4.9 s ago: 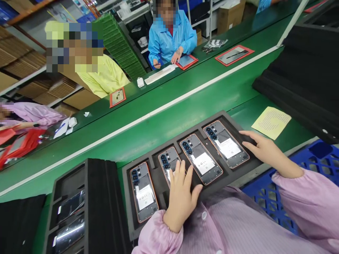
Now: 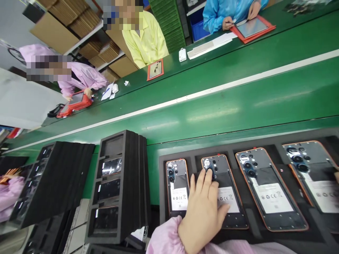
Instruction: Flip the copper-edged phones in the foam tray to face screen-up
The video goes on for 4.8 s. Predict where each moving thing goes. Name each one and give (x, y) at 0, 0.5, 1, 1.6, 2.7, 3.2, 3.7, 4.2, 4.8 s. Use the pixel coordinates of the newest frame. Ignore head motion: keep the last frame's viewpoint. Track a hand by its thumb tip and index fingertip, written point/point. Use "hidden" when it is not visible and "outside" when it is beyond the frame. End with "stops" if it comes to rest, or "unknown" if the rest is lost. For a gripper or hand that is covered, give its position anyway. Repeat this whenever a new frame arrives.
copper-edged phone: (178, 186) (178, 186) (177, 185) (184, 202) (222, 233) outside outside (233, 210) (226, 209)
copper-edged phone: (224, 190) (224, 190) (224, 190) (224, 190) (217, 214) outside outside (237, 205) (231, 206)
copper-edged phone: (270, 189) (270, 189) (270, 189) (255, 192) (224, 212) (231, 232) (234, 231) (228, 201) (223, 203)
copper-edged phone: (317, 180) (317, 180) (318, 184) (288, 196) (231, 225) (229, 229) (231, 223) (222, 204) (217, 206)
left hand: (225, 200)/(218, 184) (256, 202)/(252, 190) (177, 180)/(167, 179) (179, 185)/(179, 180) outside/(211, 186) outside/(204, 212) outside/(208, 202) (203, 163)/(205, 152) (212, 161)/(220, 158)

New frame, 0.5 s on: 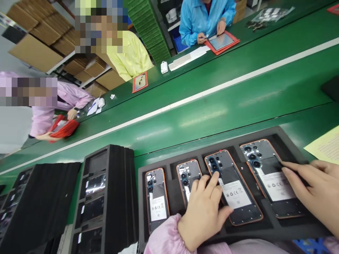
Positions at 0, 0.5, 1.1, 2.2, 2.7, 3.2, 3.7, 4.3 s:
copper-edged phone: (157, 200) (156, 196) (158, 212) (174, 239) outside outside (196, 214) (189, 213)
copper-edged phone: (191, 185) (191, 185) (191, 185) (181, 210) outside outside (206, 204) (201, 206)
copper-edged phone: (233, 187) (233, 187) (221, 193) (187, 216) (191, 234) (197, 233) (199, 204) (194, 207)
copper-edged phone: (271, 179) (270, 178) (243, 193) (188, 229) (184, 233) (190, 227) (191, 210) (186, 211)
left hand: (223, 202)/(219, 191) (155, 191)/(148, 191) (153, 195)/(155, 191) outside/(171, 193) outside/(163, 219) outside/(170, 209) (170, 172)/(176, 161) (179, 169)/(186, 165)
right hand: (285, 169)/(280, 166) (277, 160)/(279, 161) (246, 180)/(248, 176) (187, 219)/(199, 175) outside/(180, 242) (192, 232)/(185, 205) (189, 204)/(190, 173) (192, 200)/(187, 176)

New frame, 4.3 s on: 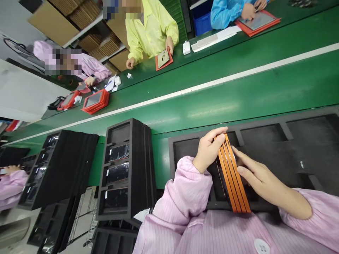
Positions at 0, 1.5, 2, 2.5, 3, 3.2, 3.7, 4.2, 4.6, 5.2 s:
copper-edged phone: (235, 173) (255, 235) (259, 246) (256, 238) (258, 244) (260, 245) (258, 238) (232, 192) (235, 175) (229, 178)
copper-edged phone: (239, 173) (253, 236) (258, 247) (260, 243) (262, 249) (264, 251) (263, 244) (227, 194) (241, 173) (236, 177)
copper-edged phone: (231, 174) (242, 209) (246, 219) (248, 216) (251, 221) (254, 222) (255, 216) (235, 181) (228, 172) (222, 177)
copper-edged phone: (226, 174) (244, 198) (246, 204) (241, 198) (242, 203) (242, 203) (241, 200) (243, 183) (224, 176) (215, 179)
right hand: (237, 164)/(226, 145) outside/(251, 212) outside/(256, 222) outside/(257, 224) outside/(258, 226) outside/(259, 227) outside/(256, 220) (306, 186)/(264, 169) (223, 139)/(218, 134) (221, 147)/(210, 134)

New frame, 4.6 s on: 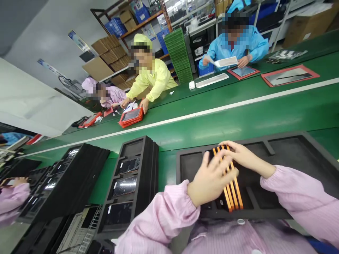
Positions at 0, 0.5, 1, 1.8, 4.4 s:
copper-edged phone: (235, 179) (230, 179) (228, 175) (229, 178) (246, 197)
copper-edged phone: (226, 181) (220, 182) (219, 178) (219, 180) hidden
copper-edged phone: (222, 181) (214, 182) (213, 179) (213, 181) hidden
left hand: (226, 175)/(237, 172) (212, 158)/(211, 147) (213, 164)/(212, 146) (216, 163)/(212, 149) unknown
right hand: (219, 150)/(216, 147) (217, 155)/(209, 148) (219, 159)/(211, 149) (217, 162)/(212, 150) (261, 194)/(249, 194)

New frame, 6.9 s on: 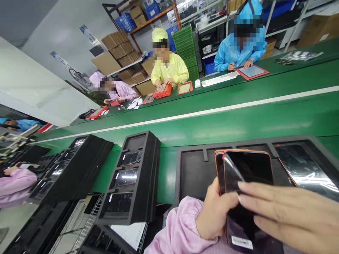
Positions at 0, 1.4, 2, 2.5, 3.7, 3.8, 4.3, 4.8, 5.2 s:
copper-edged phone: (251, 201) (256, 176) stops
copper-edged phone: (245, 200) (244, 200) (243, 198) (244, 194) (227, 184) (226, 180) (228, 176) stops
copper-edged phone: (241, 198) (235, 193) (234, 191) (234, 191) (210, 177) (204, 175) (204, 180) (202, 180) (196, 181)
left hand: (242, 195)/(237, 179) (241, 200)/(237, 180) (240, 204)/(234, 176) (229, 173)/(228, 167) (213, 171)/(211, 162) (205, 169)/(201, 160) (201, 175)/(198, 163) (200, 175)/(196, 161) (192, 176)/(188, 163)
right hand: (279, 219)/(255, 214) (265, 154)/(261, 152) (272, 233)/(259, 226) (256, 181)/(252, 182) (232, 166)/(236, 164) (230, 166)/(236, 169) (235, 155)/(235, 158) (242, 137)/(247, 133) (244, 138)/(241, 136)

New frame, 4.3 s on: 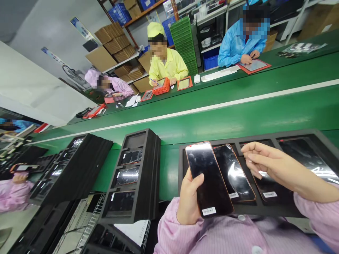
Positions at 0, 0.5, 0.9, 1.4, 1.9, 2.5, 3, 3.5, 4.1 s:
copper-edged phone: (209, 179) (208, 180) (201, 180) (206, 179) (204, 179) (234, 193) (245, 196) (240, 196) (251, 201)
left hand: (207, 174)/(202, 162) (205, 174)/(200, 160) (197, 176)/(192, 162) (203, 173)/(199, 160) (200, 173)/(196, 160) (234, 194)/(231, 173) (244, 205)/(242, 181) (242, 206)/(239, 186) (247, 199)/(245, 172)
right hand: (242, 153)/(241, 156) (248, 134)/(253, 129) (248, 135)/(244, 133) (245, 137)/(257, 148) (248, 122)/(240, 134) (244, 151)/(237, 151) unknown

